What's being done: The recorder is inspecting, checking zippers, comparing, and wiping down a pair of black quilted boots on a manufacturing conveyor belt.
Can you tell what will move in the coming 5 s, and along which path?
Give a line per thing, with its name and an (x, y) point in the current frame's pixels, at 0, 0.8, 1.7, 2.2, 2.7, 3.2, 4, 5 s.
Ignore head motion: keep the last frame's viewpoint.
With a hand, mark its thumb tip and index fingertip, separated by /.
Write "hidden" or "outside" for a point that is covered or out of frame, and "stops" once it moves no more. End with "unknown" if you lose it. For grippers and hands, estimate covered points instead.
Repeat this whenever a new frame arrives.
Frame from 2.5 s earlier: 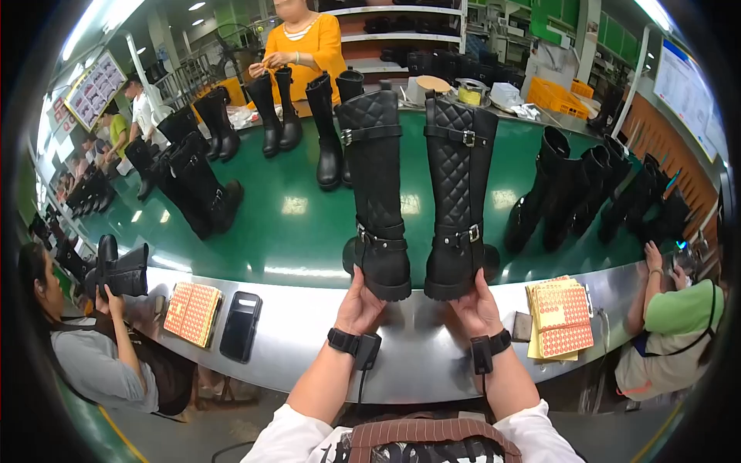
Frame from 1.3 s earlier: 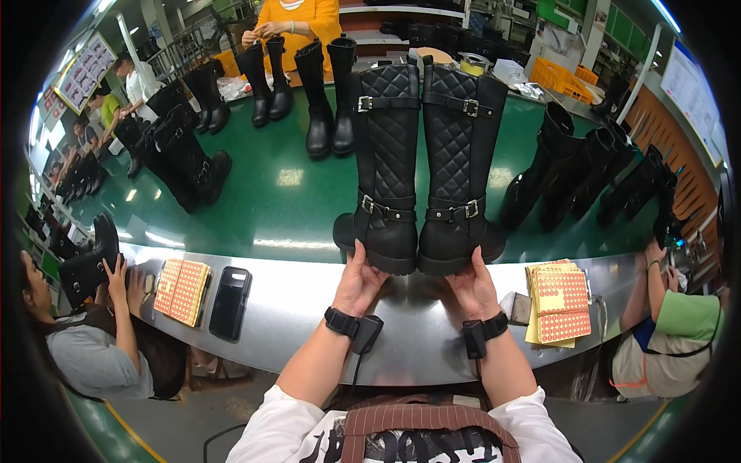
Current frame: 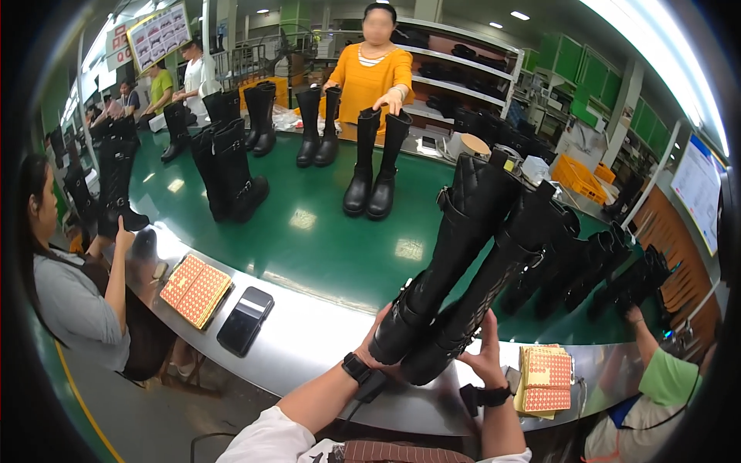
black quilted boot: (446, 255) (507, 198) (483, 188) stops
black quilted boot: (492, 284) (460, 216) (459, 179) stops
black quilted boot: (535, 269) (535, 269) (535, 269) (535, 269) (535, 260) (494, 306) (427, 326) (383, 360)
black quilted boot: (570, 274) (570, 274) (570, 274) (570, 274) (552, 281) (518, 335) (548, 336) (548, 336)
left hand: (422, 313)/(431, 292) (399, 316)/(413, 321) (396, 327)/(405, 329) (397, 318)/(406, 322) (397, 318)/(406, 324) (451, 372)/(427, 295) (406, 355)/(327, 278) (333, 447)/(380, 431)
right hand: (459, 353)/(495, 300) (461, 239)/(473, 234) (418, 294)/(424, 275) (584, 243)/(595, 218) (543, 242)/(560, 231) (503, 318)/(529, 299) (539, 375)/(565, 345) (425, 324)/(411, 305)

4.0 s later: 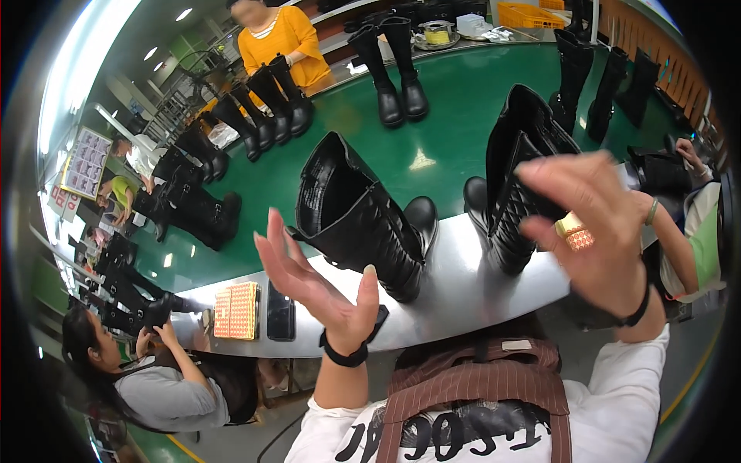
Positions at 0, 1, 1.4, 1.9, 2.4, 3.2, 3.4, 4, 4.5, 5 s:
black quilted boot: (368, 226) (363, 279) (369, 250) (384, 252) (397, 244) (392, 265) (392, 265) (392, 262) (364, 255) (356, 266)
small metal thread snips: hidden hidden hidden hidden hidden hidden hidden (618, 216) (659, 216) (422, 234)
left hand: (366, 264)/(251, 234) (349, 384)/(371, 353) (399, 346)/(388, 315) (418, 339)/(424, 316) (420, 339)/(416, 311) (261, 332)/(231, 258) (267, 251)/(272, 215) (287, 226)/(301, 213) (312, 228)/(321, 208) (310, 242)/(323, 208)
right hand: (532, 226)/(534, 175) (393, 223)/(379, 212) (383, 227)/(385, 189) (370, 234)/(372, 213) (477, 255)/(479, 255) (551, 240)/(557, 236) (569, 245)/(572, 241) (618, 220)/(623, 213) (657, 222)/(658, 219) (427, 256)/(434, 232)

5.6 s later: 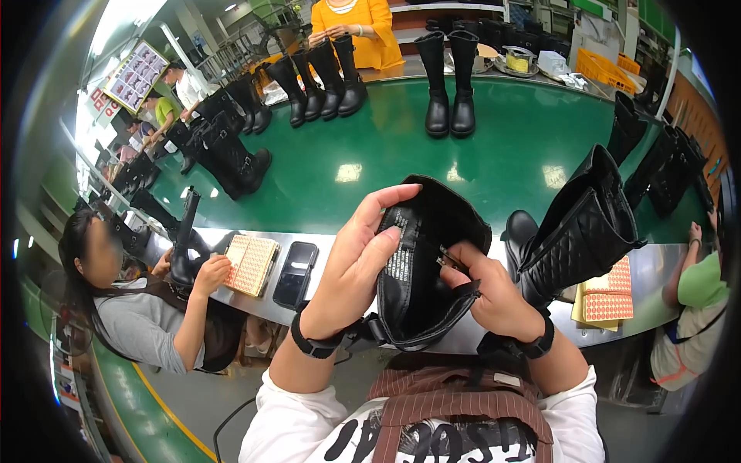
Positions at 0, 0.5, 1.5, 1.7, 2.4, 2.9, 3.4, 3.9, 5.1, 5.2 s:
black quilted boot: (426, 264) (428, 263) (430, 275) (393, 263) (397, 260) (403, 251) (423, 252) (407, 248) (367, 252) (367, 252)
black quilted boot: (571, 234) (571, 234) (571, 234) (571, 234) (571, 234) (571, 234) (571, 234) (571, 234) (578, 257) (577, 257)
small metal thread snips: (452, 259) (523, 286) (622, 264) stops
left hand: (397, 234)/(408, 190) (395, 227)/(414, 184) (396, 397)/(404, 378) (412, 339)/(287, 279) (439, 330)/(437, 312) (438, 331)/(431, 310) (412, 286)/(414, 238) (433, 316)/(416, 286) (541, 239)/(540, 227) (537, 240)/(538, 238)
right hand: (441, 273)/(444, 260) (524, 309)/(524, 309) (511, 310)/(517, 299) (457, 312)/(464, 305) (452, 314)/(453, 330) (445, 283)/(442, 311) (445, 299)/(439, 322) (450, 297)/(445, 321) (625, 329)/(638, 323) (619, 316)/(641, 312)

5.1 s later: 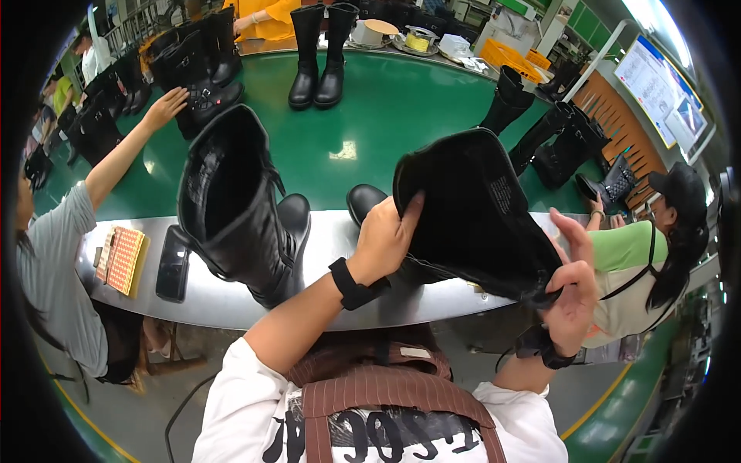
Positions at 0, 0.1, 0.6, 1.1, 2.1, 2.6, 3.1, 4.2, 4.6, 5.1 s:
black quilted boot: (241, 211) (241, 211) (241, 211) (241, 211) (241, 211) (237, 194) (279, 163) (353, 232) (316, 103) (312, 102)
black quilted boot: (469, 218) (468, 217) (461, 212) (461, 208) (457, 208) (446, 193) (432, 174) (414, 259) (391, 127) (386, 121)
left hand: (424, 200)/(423, 189) (420, 202)/(421, 200) (389, 271)/(371, 256) (398, 268)/(395, 281) (312, 326)/(290, 330) (304, 235)/(302, 220) (315, 191)/(332, 186) (308, 192)/(337, 190) (293, 182)/(325, 174) (285, 183)/(307, 175)
right hand: (536, 289)/(552, 281) (527, 276)/(554, 269) (464, 278)/(516, 232) (412, 282)/(420, 267) (418, 287)/(422, 257) (387, 235)/(385, 211) (394, 195)/(378, 184) (409, 196)/(385, 194) (413, 183)/(382, 182) (418, 183)/(400, 175)

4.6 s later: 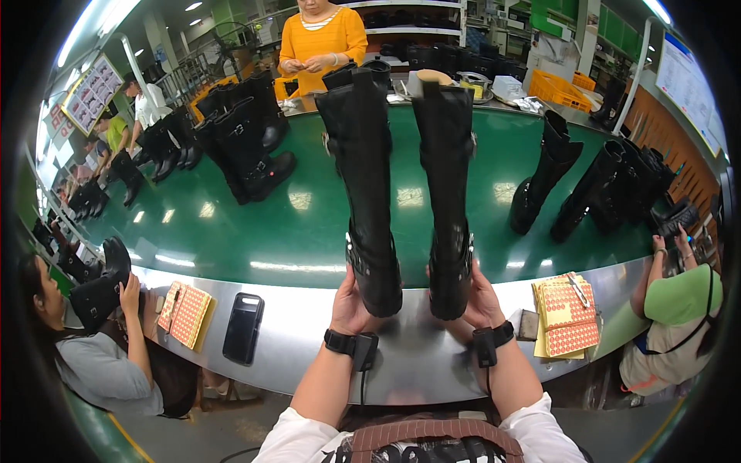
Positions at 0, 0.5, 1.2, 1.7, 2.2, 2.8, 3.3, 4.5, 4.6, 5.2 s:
black quilted boot: (366, 197) (363, 191) (370, 194) (369, 189) (397, 207) (489, 337) (470, 141) (439, 119) stops
black quilted boot: (448, 197) (442, 190) (443, 188) (446, 184) (460, 213) (456, 410) (432, 183) (386, 119) stops
left hand: (351, 264)/(383, 255) (343, 264)/(366, 253) (349, 265)/(368, 254) (352, 268)/(366, 254) (355, 273)/(395, 257) (414, 297)/(436, 303) (365, 280)/(380, 280) (377, 288)/(387, 288) stops
right hand: (472, 261)/(441, 260) (477, 261)/(459, 252) (477, 260)/(459, 251) (478, 264)/(459, 253) (454, 290)/(463, 246) (471, 312)/(451, 290) (443, 183)/(454, 172) (437, 254)/(440, 238) (441, 260)/(441, 245) (435, 203)/(441, 184)

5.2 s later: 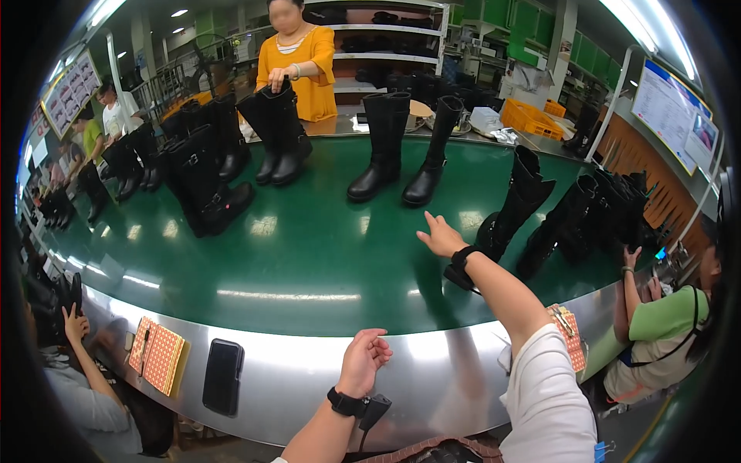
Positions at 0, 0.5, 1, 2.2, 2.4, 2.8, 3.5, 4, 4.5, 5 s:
black quilted boot: (434, 153) (429, 143) (403, 250) (350, 310) (354, 305) (358, 299) (423, 185) (382, 145) (390, 144) (390, 144)
left hand: (373, 333)/(382, 334) (371, 343)/(379, 341) (360, 321)/(395, 327) (350, 318)/(398, 326) (351, 317)/(393, 319) (347, 314)/(397, 320) (346, 321)/(360, 313) (350, 335)/(366, 330) (358, 333)/(368, 329) (364, 320)/(372, 318)
right hand: (421, 238)/(426, 218) (411, 197)/(399, 187) (418, 321)/(392, 317) (396, 350)/(411, 355) (388, 367)/(410, 360) (396, 354)/(403, 343) (429, 242)/(416, 250) (385, 182)/(388, 187) (375, 222)/(383, 212) (558, 195)/(566, 166)

